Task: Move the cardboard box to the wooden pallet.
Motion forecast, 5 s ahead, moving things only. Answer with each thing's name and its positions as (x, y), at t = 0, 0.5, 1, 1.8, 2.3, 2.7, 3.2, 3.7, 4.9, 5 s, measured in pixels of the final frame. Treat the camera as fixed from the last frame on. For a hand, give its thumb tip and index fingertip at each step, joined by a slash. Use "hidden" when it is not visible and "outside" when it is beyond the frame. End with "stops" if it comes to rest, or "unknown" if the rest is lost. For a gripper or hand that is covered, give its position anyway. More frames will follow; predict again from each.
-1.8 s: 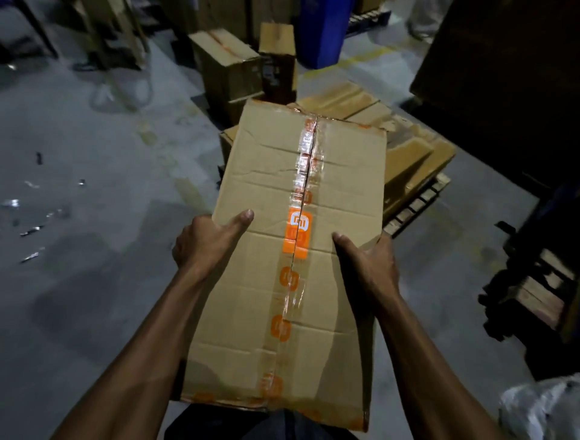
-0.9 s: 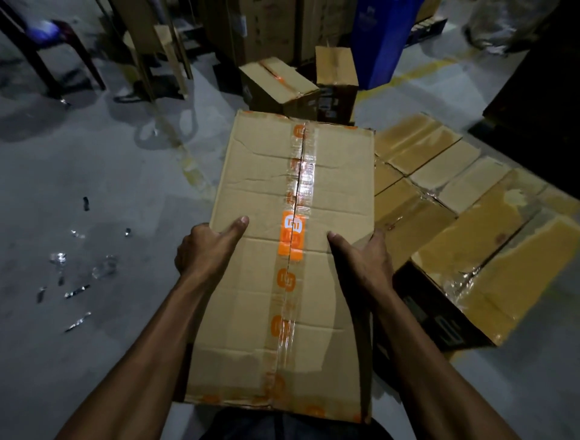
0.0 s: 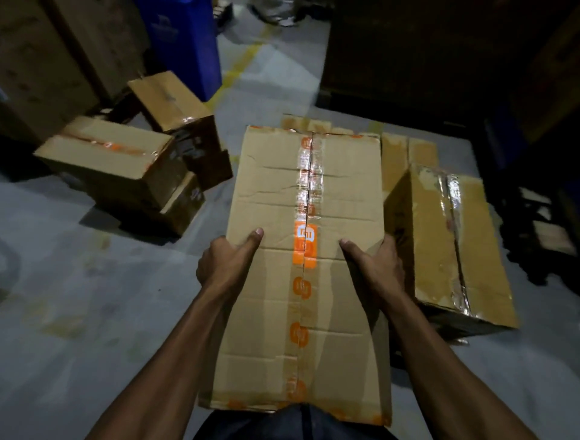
light cardboard box with orange tape: (303, 270) (330, 256) (353, 235) (362, 225) (361, 223) (363, 219) (363, 223) stops
left hand: (257, 226)/(239, 245) (300, 202)/(279, 221) (331, 198)/(311, 212) (341, 201)/(323, 211) (339, 220)/(317, 203) (329, 265)/(314, 240) (328, 279)/(314, 246) (325, 287)/(315, 245) (315, 288)/(311, 250) (317, 288)/(310, 252)
right hand: (346, 239)/(377, 233) (373, 226)/(403, 231) (389, 209)/(412, 215) (384, 222)/(407, 212) (382, 237)/(397, 224) (383, 282)/(393, 260) (381, 296)/(390, 265) (379, 292)/(387, 265) (376, 300)/(390, 271) (376, 299)/(389, 271)

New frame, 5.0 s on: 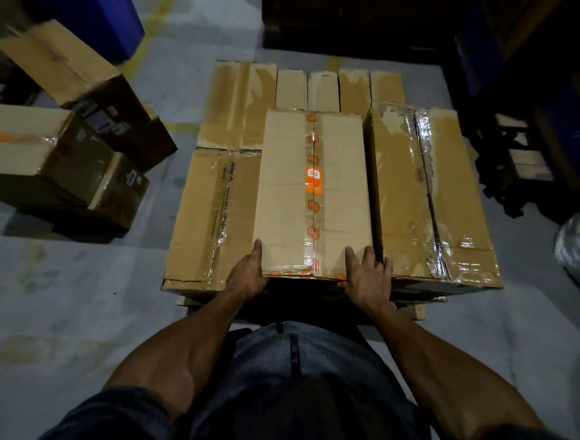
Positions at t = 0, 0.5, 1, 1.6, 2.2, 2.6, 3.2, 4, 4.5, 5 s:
left hand: (267, 279)/(254, 237) (275, 294)/(267, 267) (360, 266)/(339, 251) (403, 214)/(365, 199) (399, 211)/(365, 192) (397, 213)/(369, 191) (379, 239)/(347, 217) outside outside outside
right hand: (338, 281)/(350, 245) (348, 310)/(359, 277) (435, 285)/(454, 268) (449, 208)/(480, 206) (447, 199)/(467, 202) (447, 202)/(469, 201) (448, 229)/(465, 214) (180, 398)/(204, 351) (35, 309)/(72, 279) outside

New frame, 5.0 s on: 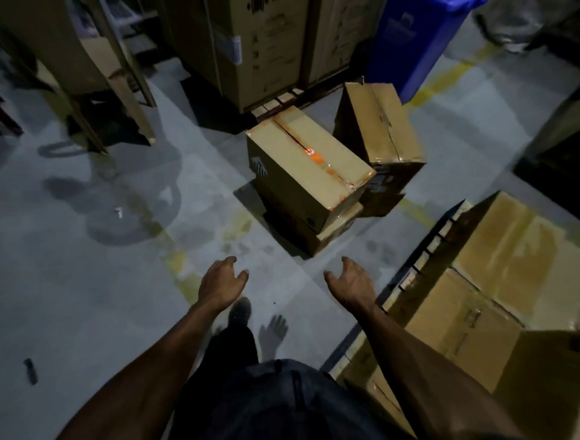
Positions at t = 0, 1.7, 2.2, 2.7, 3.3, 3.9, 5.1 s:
light cardboard box with orange tape: (308, 168) (308, 161) (305, 182) (304, 185) (302, 177) (329, 194) (495, 419)
left hand: (245, 270)/(231, 256) (316, 100)/(321, 103) (330, 136)/(325, 140) (326, 138)/(322, 147) (325, 109)/(322, 118) (341, 86)/(333, 103) outside/(515, 328)
right hand: (326, 268)/(346, 255) (310, 127)/(311, 149) (301, 166)/(288, 186) (298, 164)/(281, 184) (292, 149)/(278, 170) (307, 148)/(291, 197) outside

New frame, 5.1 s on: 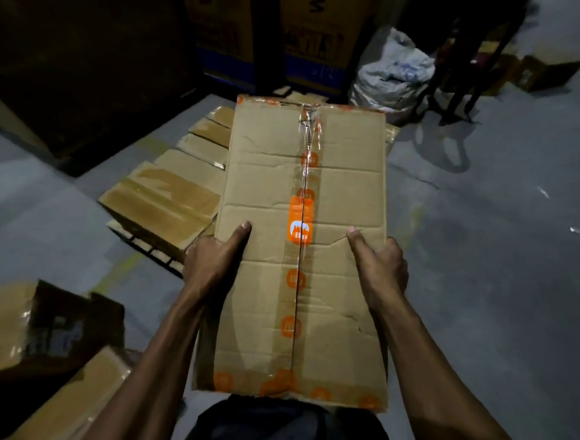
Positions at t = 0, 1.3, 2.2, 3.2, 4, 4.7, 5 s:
light cardboard box with orange tape: (299, 249) (271, 254) (261, 236) (256, 229) (257, 232) stops
left hand: (247, 219)/(234, 252) (228, 249)/(231, 280) (240, 239)/(241, 255) (277, 261)/(255, 278) (279, 267)/(259, 281) (330, 252)/(292, 240) (331, 252)/(292, 239)
right hand: (356, 225)/(380, 238) (285, 199)/(299, 208) (275, 197)/(280, 189) (309, 225)/(314, 209) (311, 226)/(315, 211) (346, 224)/(320, 213) (345, 223)/(320, 212)

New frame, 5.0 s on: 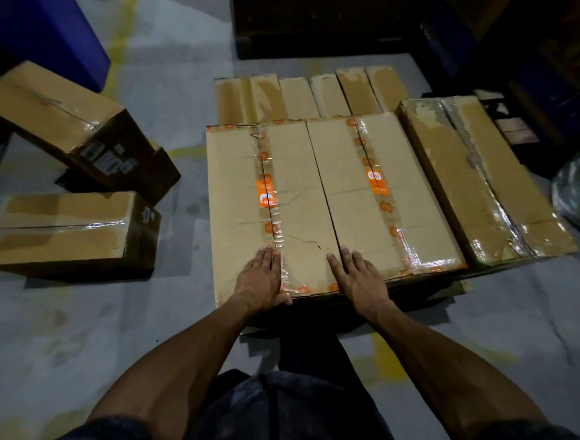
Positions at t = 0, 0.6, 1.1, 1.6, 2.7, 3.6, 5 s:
left hand: (296, 296)/(276, 245) (295, 298)/(277, 245) (295, 298)/(277, 246) (290, 303)/(270, 250) (236, 291)/(223, 285) outside outside
right hand: (351, 285)/(333, 248) (352, 287)/(332, 248) (353, 283)/(332, 249) (331, 305)/(327, 255) (286, 271)/(293, 266) outside/(15, 301) outside

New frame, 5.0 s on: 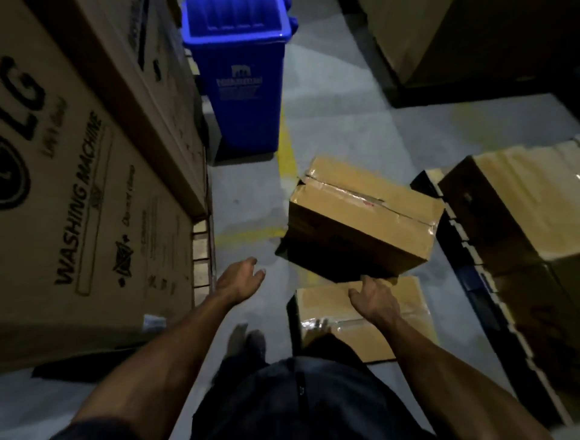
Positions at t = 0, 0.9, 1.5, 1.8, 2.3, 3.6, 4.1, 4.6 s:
brown cardboard box with clear tape: (364, 213) (365, 212) (351, 220) (347, 228) (349, 229) (397, 125) (434, 78) (496, 66)
left hand: (263, 269)/(252, 260) (341, 128)/(331, 138) (387, 148)/(373, 154) (395, 174)/(385, 178) (383, 185)/(374, 191) outside/(415, 33) outside outside
right hand: (353, 289)/(361, 278) (379, 187)/(378, 201) (372, 206)/(363, 219) (384, 213)/(374, 236) (377, 216)/(366, 240) (448, 48)/(452, 82) outside/(490, 23) outside/(566, 16)

